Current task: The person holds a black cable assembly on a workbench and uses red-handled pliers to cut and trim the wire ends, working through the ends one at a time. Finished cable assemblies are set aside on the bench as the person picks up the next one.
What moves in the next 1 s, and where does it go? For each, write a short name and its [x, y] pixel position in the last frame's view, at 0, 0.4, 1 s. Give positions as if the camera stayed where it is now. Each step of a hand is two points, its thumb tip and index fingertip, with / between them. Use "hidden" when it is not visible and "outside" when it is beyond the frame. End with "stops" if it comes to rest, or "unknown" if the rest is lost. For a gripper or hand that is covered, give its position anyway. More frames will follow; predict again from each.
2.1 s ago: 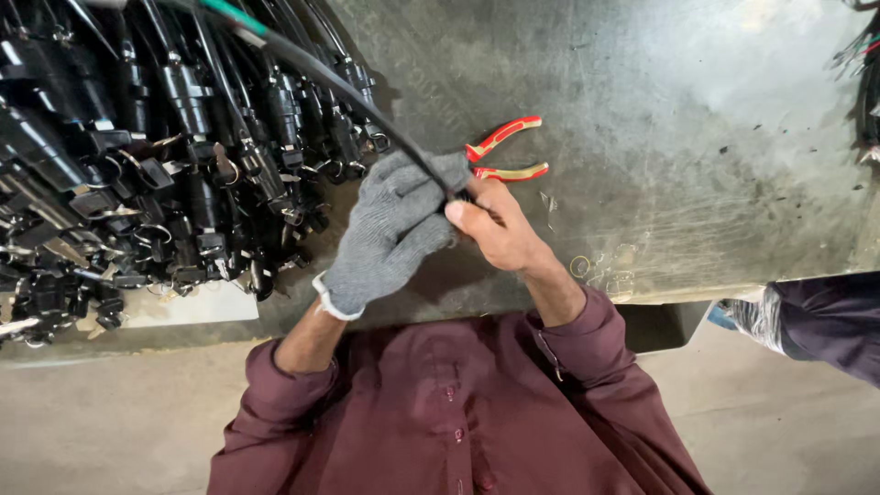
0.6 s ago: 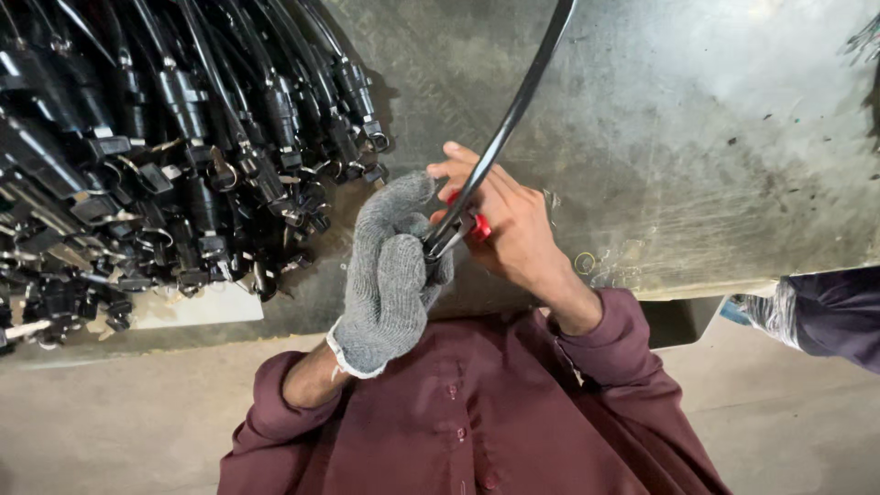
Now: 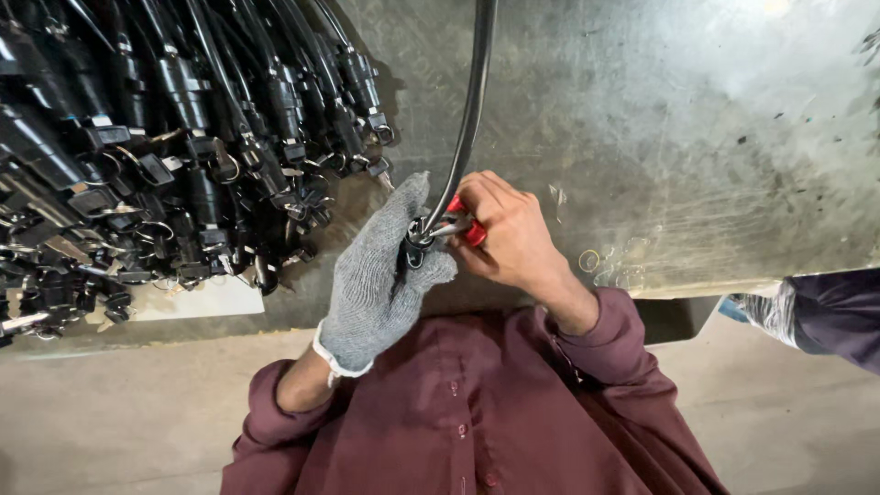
black cable assembly with lock barrel: [461, 158] [488, 169] [502, 187]
left hand: [451, 264]/[415, 182] [430, 256]/[415, 196] [454, 290]/[450, 208]
right hand: [455, 230]/[466, 201] [459, 238]/[479, 219] [442, 240]/[463, 222]

